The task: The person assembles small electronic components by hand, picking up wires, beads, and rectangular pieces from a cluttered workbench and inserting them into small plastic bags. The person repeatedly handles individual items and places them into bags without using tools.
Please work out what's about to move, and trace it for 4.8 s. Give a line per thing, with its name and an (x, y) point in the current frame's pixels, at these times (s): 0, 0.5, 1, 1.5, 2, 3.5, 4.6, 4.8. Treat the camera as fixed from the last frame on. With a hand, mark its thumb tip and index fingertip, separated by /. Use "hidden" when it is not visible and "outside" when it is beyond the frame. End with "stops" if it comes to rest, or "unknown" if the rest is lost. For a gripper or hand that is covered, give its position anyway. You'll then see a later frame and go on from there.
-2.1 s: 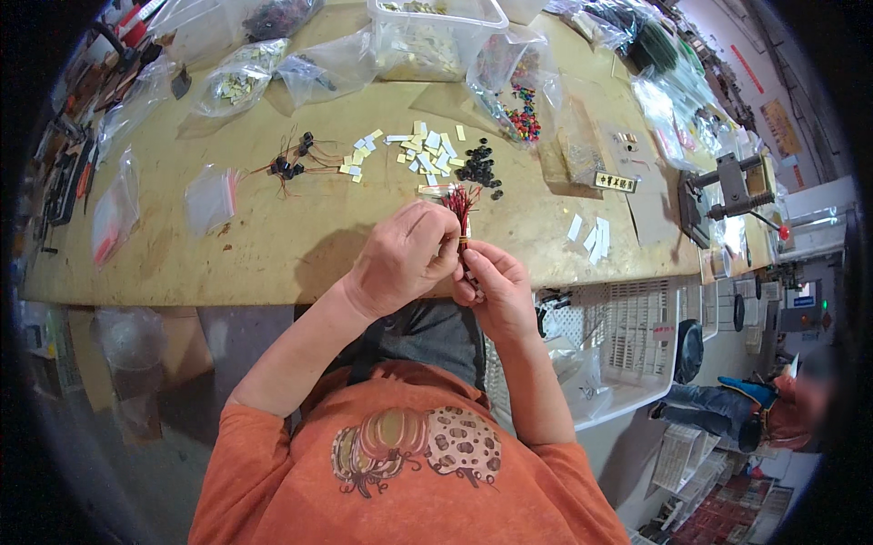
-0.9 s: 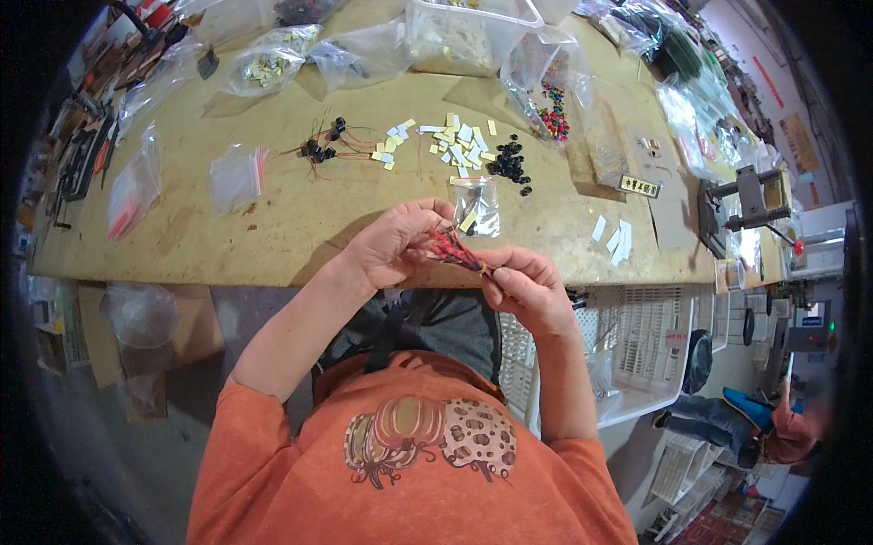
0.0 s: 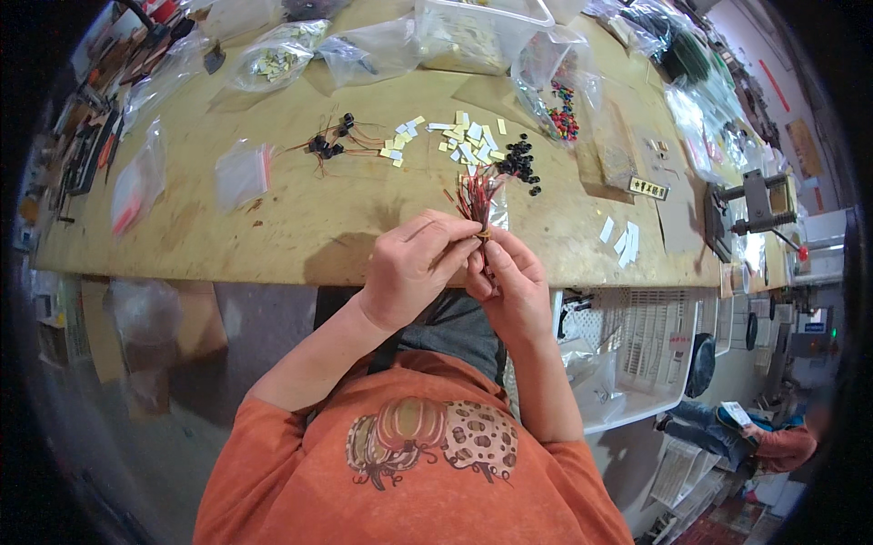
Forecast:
bundle of red wires with white connectors: (479, 218) (457, 247) (577, 210) (563, 205) (561, 192) stops
yellow rubber band: (483, 236) (441, 204) (349, 194) (352, 188) (356, 181) stops
small clear zip bag: (496, 207) (496, 207) (496, 207) (496, 207) (487, 213) (526, 229) (512, 245) (505, 251)
single red wire with connector: hidden hidden hidden hidden hidden (604, 206) (528, 214) (521, 212)
left hand: (469, 241)/(472, 224) (434, 210)/(432, 209) (337, 192)/(337, 186) (414, 173)/(420, 157) (465, 193)/(461, 180) (497, 219)/(485, 218) (511, 238)/(516, 228) (511, 227)/(514, 220)
right hand: (493, 243)/(473, 224) (469, 278)/(468, 244) (574, 223)/(576, 208) (564, 222)/(579, 204) (587, 251)/(591, 234) (601, 207)/(602, 206) (537, 218)/(534, 201) (529, 206)/(522, 195)

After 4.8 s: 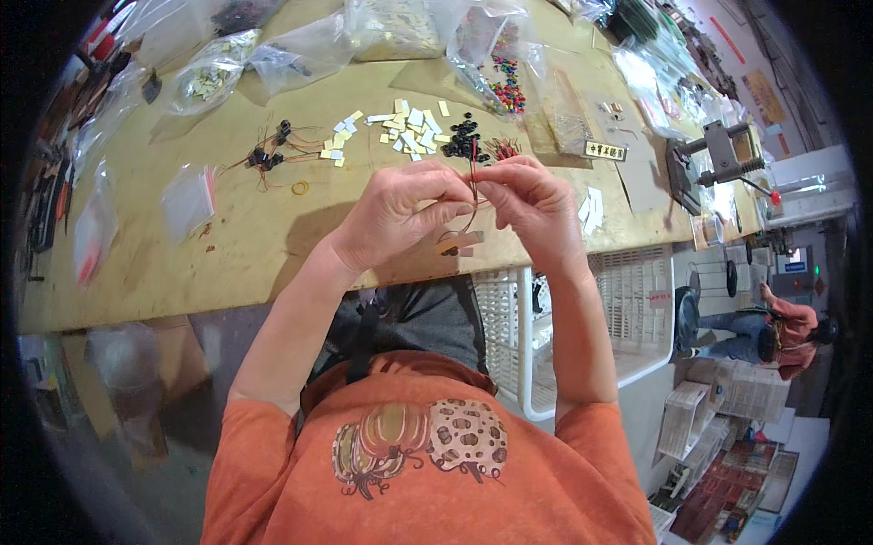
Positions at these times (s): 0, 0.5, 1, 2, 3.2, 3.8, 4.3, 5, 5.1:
small clear zip bag: (460, 237) (458, 236) (457, 236) (462, 231) (518, 239) (520, 192) (535, 190) stops
single red wire with connector: (473, 193) (471, 197) (476, 217) hidden hidden hidden hidden hidden hidden
handful of colored beads: hidden hidden hidden hidden hidden hidden (490, 93) (504, 91) (510, 94)
left hand: (465, 211)/(466, 203) (464, 212)/(468, 202) (462, 221)/(470, 209) (453, 215)/(457, 209) (502, 238)/(507, 224) (493, 212)/(508, 200) (512, 214)/(517, 205) (505, 212)/(518, 202) (503, 212)/(519, 202)
right hand: (480, 186)/(472, 175) (473, 185)/(466, 177) (484, 208)/(482, 208) (476, 220)/(468, 219) (519, 241)/(515, 234) (515, 102)/(515, 95) (494, 101)/(503, 93) (542, 80)/(506, 77) (544, 82)/(504, 80)

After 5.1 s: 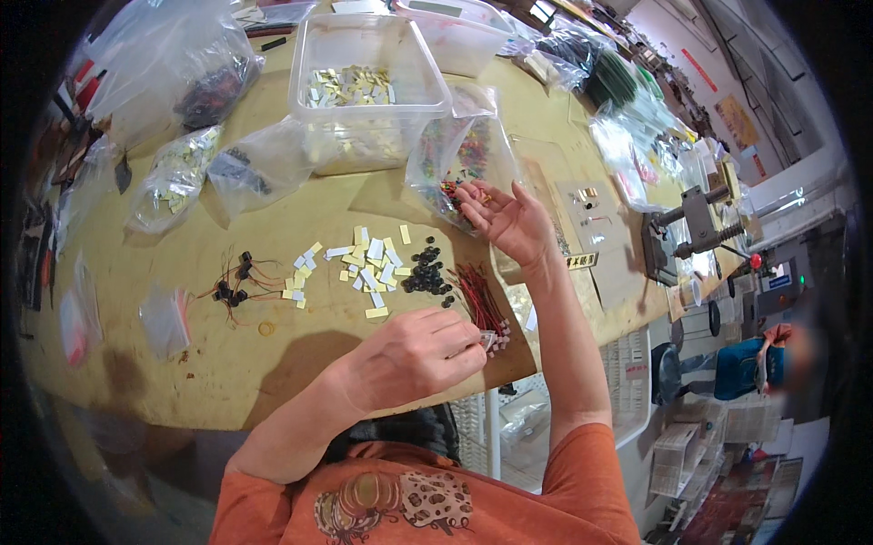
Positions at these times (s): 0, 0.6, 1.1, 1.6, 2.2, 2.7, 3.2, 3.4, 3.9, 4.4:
small clear zip bag: (486, 342) (473, 318) (473, 317) (477, 328) (491, 338) (460, 338) (461, 333) stops
handful of colored beads: (479, 198) (491, 225) (515, 317) hidden hidden hidden hidden hidden hidden hidden
pinch of small silver metal parts: hidden hidden hidden hidden hidden hidden hidden hidden (544, 207) (536, 250)
left hand: (460, 362)/(475, 354) (453, 340)/(461, 331) (462, 332)/(470, 327) (468, 337)/(479, 328) (468, 347)/(480, 342) (443, 339)/(454, 336) (445, 337)/(454, 334) (447, 338)/(457, 335) (449, 339)/(458, 333) (445, 332)/(452, 329)
right hand: (514, 181)/(473, 182) (535, 200)/(481, 207) (566, 270)/(497, 298) (544, 279)/(492, 314) (525, 315)/(514, 312) (520, 231)/(519, 226) (518, 219)/(519, 216) (534, 195)/(533, 195) (567, 191)/(541, 190) (539, 225)/(529, 211)

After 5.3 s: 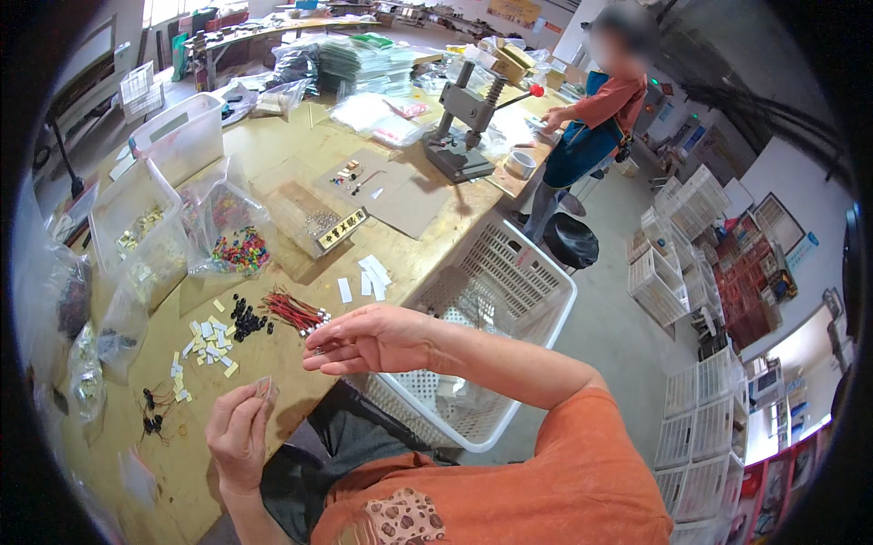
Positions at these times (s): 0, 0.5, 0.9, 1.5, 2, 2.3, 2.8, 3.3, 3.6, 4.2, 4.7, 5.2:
small clear zip bag: (266, 392) (269, 389) (274, 400) (273, 397) (277, 414) (292, 419) (293, 415) (288, 410) (296, 414) (387, 226) (411, 213) (413, 221)
pinch of small silver metal parts: (325, 349) (322, 360) (291, 391) hidden hidden hidden hidden hidden hidden hidden hidden hidden
left hand: (262, 405)/(257, 402) (271, 407)/(270, 401) (291, 412)/(284, 404) (284, 408)/(278, 405) (277, 411)/(272, 408) (289, 411)/(283, 406) (284, 405)/(278, 400) (278, 403)/(272, 398) (288, 406)/(282, 402) (254, 417)/(250, 412) (257, 421)/(255, 415) (168, 468)/(167, 476)
right hand: (329, 327)/(310, 344) (338, 330)/(310, 354) (301, 331)/(283, 375) (282, 357)/(275, 364) (295, 403)/(277, 395) (306, 411)/(293, 405) (304, 400)/(296, 394) (296, 382)/(294, 380) (297, 389)/(297, 389) (402, 214)/(401, 214) (416, 222)/(415, 220) (408, 251)/(397, 240)

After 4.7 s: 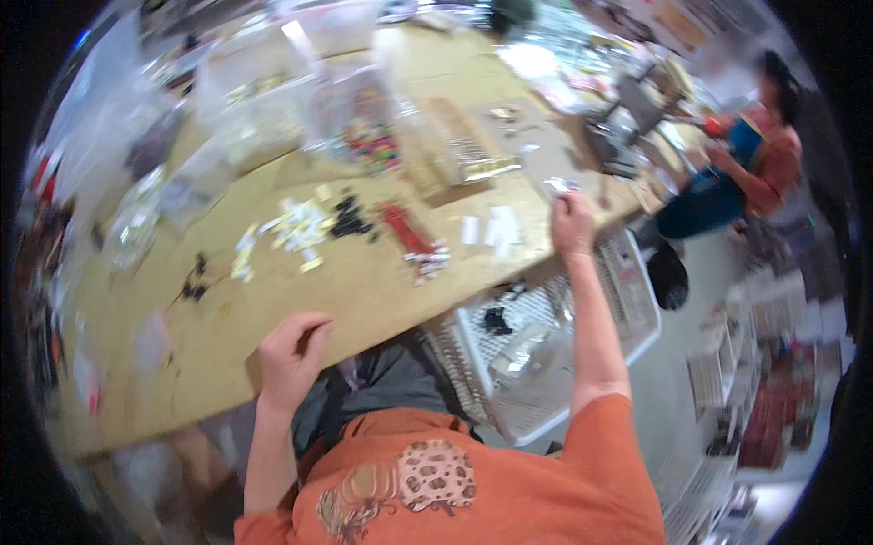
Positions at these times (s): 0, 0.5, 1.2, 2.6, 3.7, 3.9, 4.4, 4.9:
small clear zip bag: hidden hidden hidden (322, 369) (318, 356) (318, 355) (346, 360) (354, 383)
white rectangular strip: hidden hidden hidden hidden (519, 245) (519, 244) (450, 288) hidden
left hand: (322, 327)/(323, 320) (195, 336)/(189, 342) (179, 353)/(173, 355) (307, 370)/(303, 373) (322, 377)/(314, 376) (323, 375)/(315, 374) (345, 386)/(336, 384) (354, 403)/(347, 401)
right hand: (562, 199)/(561, 196) (552, 225)/(547, 209) (342, 342)/(334, 336) (322, 366)/(335, 378) (519, 241)/(524, 238) (521, 242)/(526, 237) (468, 276)/(466, 262) (383, 399)/(364, 392)

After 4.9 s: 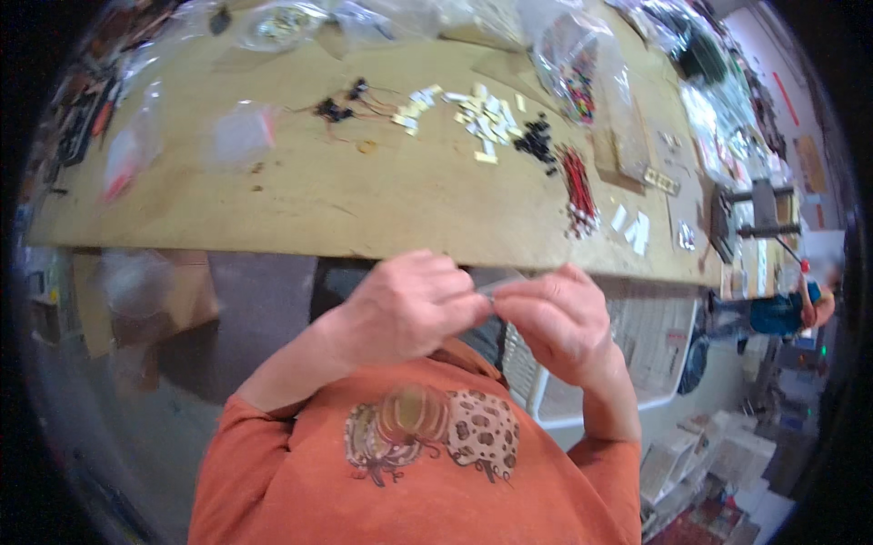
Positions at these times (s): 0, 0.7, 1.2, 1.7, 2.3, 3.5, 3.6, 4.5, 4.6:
small clear zip bag: (487, 293) (479, 287) (454, 321) (446, 304) (445, 284) (429, 262) (428, 261) (443, 273) (445, 273)
left hand: (468, 313)/(467, 308) (459, 318)/(464, 308) (443, 324)/(439, 315) (434, 320)/(433, 312) (333, 122)/(344, 107) (410, 265)/(421, 249) (411, 270)/(420, 253) (394, 123)/(395, 117) (390, 121)/(389, 115)
right hand: (511, 323)/(503, 307) (493, 319)/(485, 303) (472, 332)/(466, 318) (455, 333)/(455, 317) (470, 301)/(458, 287) (436, 282)/(428, 265) (435, 282)/(428, 267) (462, 286)/(459, 274) (463, 286)/(461, 274)

